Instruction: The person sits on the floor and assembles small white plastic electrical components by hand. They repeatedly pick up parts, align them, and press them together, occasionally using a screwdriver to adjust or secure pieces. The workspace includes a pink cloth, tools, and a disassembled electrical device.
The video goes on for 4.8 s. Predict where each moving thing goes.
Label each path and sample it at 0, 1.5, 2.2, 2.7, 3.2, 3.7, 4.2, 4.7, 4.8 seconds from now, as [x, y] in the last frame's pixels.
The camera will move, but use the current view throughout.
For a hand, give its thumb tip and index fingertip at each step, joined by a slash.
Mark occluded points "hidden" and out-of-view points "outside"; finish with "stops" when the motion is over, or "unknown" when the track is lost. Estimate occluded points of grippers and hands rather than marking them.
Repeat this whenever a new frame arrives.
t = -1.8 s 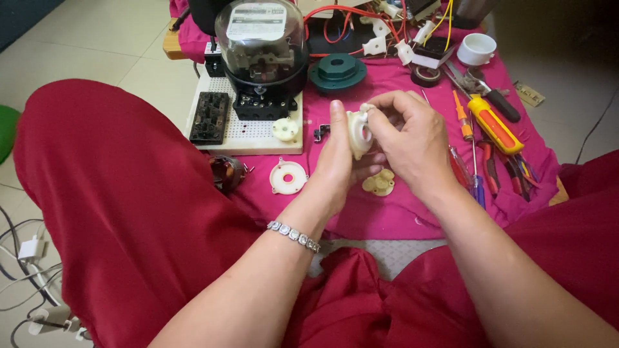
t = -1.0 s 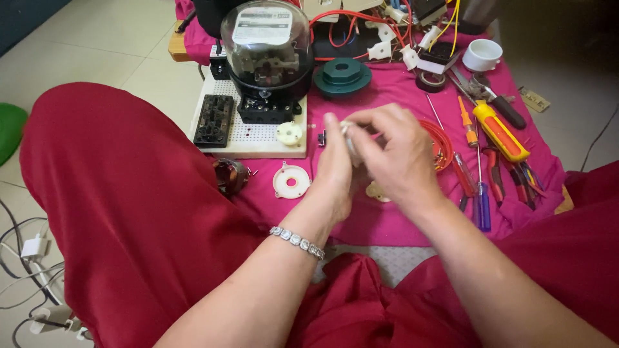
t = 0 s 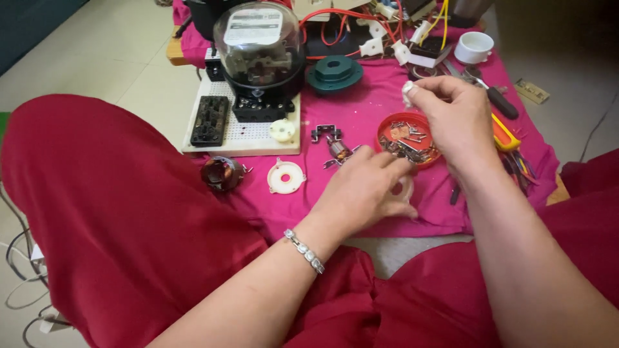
flat white plastic cover with centre hole: [285, 177] [290, 180] [339, 138] [362, 133] [358, 125] [357, 113] [357, 116] [355, 125] [353, 124]
small white tissue wad: [408, 93] [349, 129] [353, 126] [359, 114] [361, 115] [355, 133] hidden hidden hidden
left hand: [412, 223]/[407, 173] [279, 165]/[270, 163] [329, 135]/[329, 129] [353, 114]/[362, 108] [356, 121]/[353, 107] [349, 117]/[346, 106] [354, 119]/[358, 115] [359, 125]/[358, 120] [353, 124]/[353, 118]
right hand: [407, 92]/[408, 89] [355, 133]/[351, 127] [352, 126]/[356, 122] [360, 119]/[361, 114] [370, 118]/[371, 119] [358, 135]/[358, 133] [360, 132]/[363, 122] [366, 129]/[365, 124] [362, 130]/[358, 123]

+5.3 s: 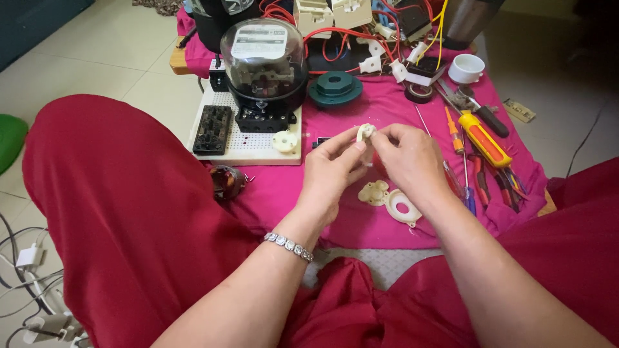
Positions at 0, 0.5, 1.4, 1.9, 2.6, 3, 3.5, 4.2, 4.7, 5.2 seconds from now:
flat white plastic cover with centre hole: [365, 142] [361, 139] [369, 140] [365, 140] [358, 136] [358, 134] [367, 142] [364, 134] [370, 127] [364, 147]
left hand: [363, 143]/[359, 129] [363, 141]/[358, 124] [367, 137]/[359, 129] [364, 139]/[357, 130] [354, 132]/[351, 129] [353, 131]/[349, 124] [361, 136]/[358, 131] [359, 131]/[356, 125] [369, 137]/[365, 125] [350, 123]/[353, 133]
right hand: [374, 136]/[373, 143] [373, 144]/[372, 136] [375, 134]/[375, 133] [364, 138]/[368, 129] [367, 143]/[364, 137] [367, 149]/[367, 143] [381, 141]/[381, 138] [374, 138]/[373, 134] [377, 139]/[374, 126] [368, 144]/[361, 134]

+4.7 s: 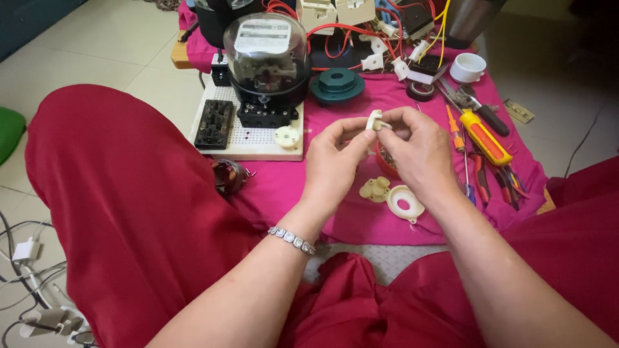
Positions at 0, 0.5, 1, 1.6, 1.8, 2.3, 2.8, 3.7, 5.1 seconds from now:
flat white plastic cover with centre hole: [373, 124] [368, 144] [371, 138] [370, 138] [369, 141] [368, 141] [343, 126] [362, 127] [360, 127]
small white tissue wad: [380, 126] [372, 132] [379, 132] [377, 132] [376, 134] [376, 130] [391, 113] [376, 125] [369, 123]
left hand: [373, 133]/[369, 122] [355, 119]/[356, 129] [380, 141]/[367, 114] [373, 134]/[361, 122] [371, 126]/[366, 116] [375, 129]/[361, 118] [325, 129]/[322, 109] [369, 112]/[356, 115] [350, 108]/[358, 117]
right hand: [381, 135]/[378, 123] [372, 140]/[365, 130] [379, 143]/[375, 133] [379, 141]/[373, 129] [376, 143]/[372, 133] [372, 135]/[371, 129] [391, 116]/[393, 110] [375, 133]/[374, 124] [378, 130]/[374, 120]

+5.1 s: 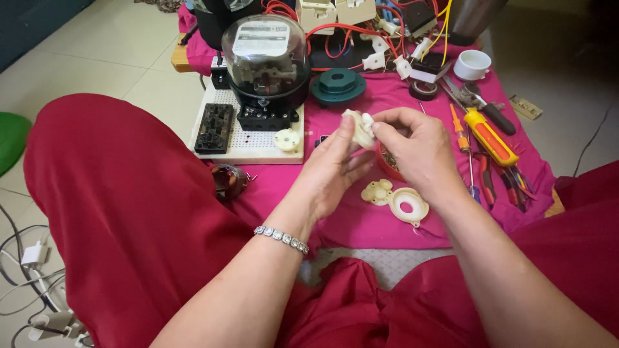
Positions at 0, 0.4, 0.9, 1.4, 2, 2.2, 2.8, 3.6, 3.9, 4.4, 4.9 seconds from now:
flat white plastic cover with centre hole: [359, 129] [375, 138] [360, 123] [369, 119] [363, 119] [370, 117] [369, 119] [363, 145] [354, 142] [362, 131] [356, 117]
small white tissue wad: [368, 124] [376, 117] [367, 127] [381, 120] [372, 124] [382, 119] [382, 120] [376, 141] [375, 130] [403, 118] [385, 120]
left hand: [348, 110]/[357, 117] [363, 123]/[372, 129] [348, 119]/[355, 113] [363, 126]/[364, 118] [360, 122]/[362, 116] [361, 123]/[363, 117] [364, 126]/[364, 118] [369, 154]/[368, 148] [366, 148]/[361, 143] [371, 147]/[365, 142] [371, 141]/[365, 138]
right hand: [378, 130]/[373, 121] [388, 125]/[381, 116] [369, 131]/[368, 121] [383, 117]/[381, 108] [381, 121]/[377, 112] [391, 118]/[386, 109] [387, 120]/[381, 112] [375, 134]/[372, 133] [377, 124]/[376, 118] [408, 111]/[407, 108] [386, 114]/[383, 116]

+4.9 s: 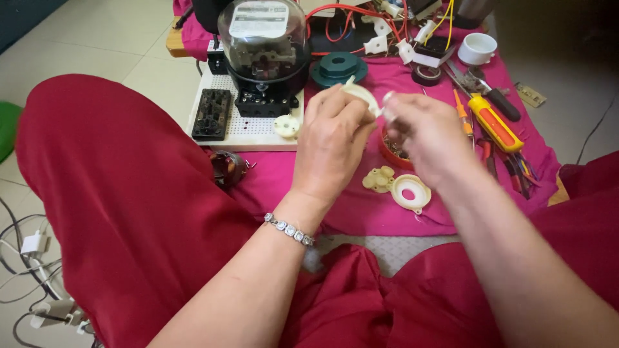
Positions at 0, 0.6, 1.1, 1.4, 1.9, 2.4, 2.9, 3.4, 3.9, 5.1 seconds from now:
flat white plastic cover with centre hole: [360, 101] [361, 88] [361, 88] [364, 100] [368, 103] [349, 111] [361, 109] [370, 108] [380, 103] [372, 105]
small white tissue wad: [389, 104] [391, 99] [390, 101] [389, 100] [384, 104] [351, 148] [353, 141] [357, 139] [361, 138] [355, 123]
small black-handled screwdriver: hidden hidden hidden hidden hidden hidden [464, 194] hidden hidden [430, 78]
left hand: [374, 126]/[369, 122] [371, 117]/[361, 117] [370, 119]/[361, 118] [378, 111]/[372, 86] [371, 109]/[374, 100] [326, 98]/[345, 111] [340, 97]/[354, 100] [356, 102]/[364, 98] [374, 106]/[360, 92] [381, 129]/[375, 74]
right hand: [390, 98]/[386, 101] [399, 92]/[391, 84] [400, 95]/[388, 88] [392, 91]/[389, 84] [387, 100]/[386, 92] [390, 102]/[390, 103] [456, 186]/[461, 183] [452, 194]/[455, 194] [444, 173]/[439, 164] [436, 78]/[451, 57]

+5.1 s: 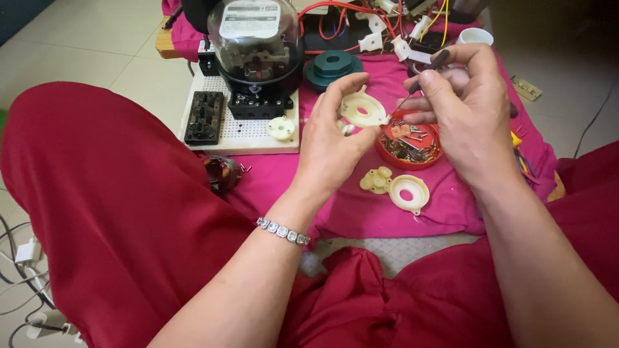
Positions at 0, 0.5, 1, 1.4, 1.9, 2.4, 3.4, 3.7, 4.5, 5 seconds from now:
flat white plastic cover with centre hole: [363, 110] [366, 112] [363, 103] [360, 102] [360, 101] [358, 101] [361, 107] [344, 101] [366, 115] [366, 116]
small white tissue wad: [346, 129] hidden hidden hidden hidden hidden [350, 147] [344, 143] [389, 114] [374, 126]
small black-handled screwdriver: [421, 81] [414, 82] [417, 95] [420, 89] [417, 89] [422, 84] [442, 73] [377, 117] [416, 113] [398, 126]
left hand: [373, 134]/[364, 78] [376, 125]/[349, 84] [372, 120]/[361, 77] [368, 123]/[357, 70] [369, 122]/[354, 70] [366, 121]/[353, 67] [365, 110]/[360, 98] [325, 91]/[339, 100] [389, 130]/[362, 96] [356, 111]/[356, 88]
right hand: [427, 81]/[442, 60] [414, 87]/[410, 65] [416, 87]/[413, 89] [419, 84]/[422, 77] [408, 86]/[416, 80] [419, 81]/[424, 74] [434, 72]/[444, 59] [368, 130]/[357, 122] [387, 125]/[391, 111] [379, 135]/[379, 126]

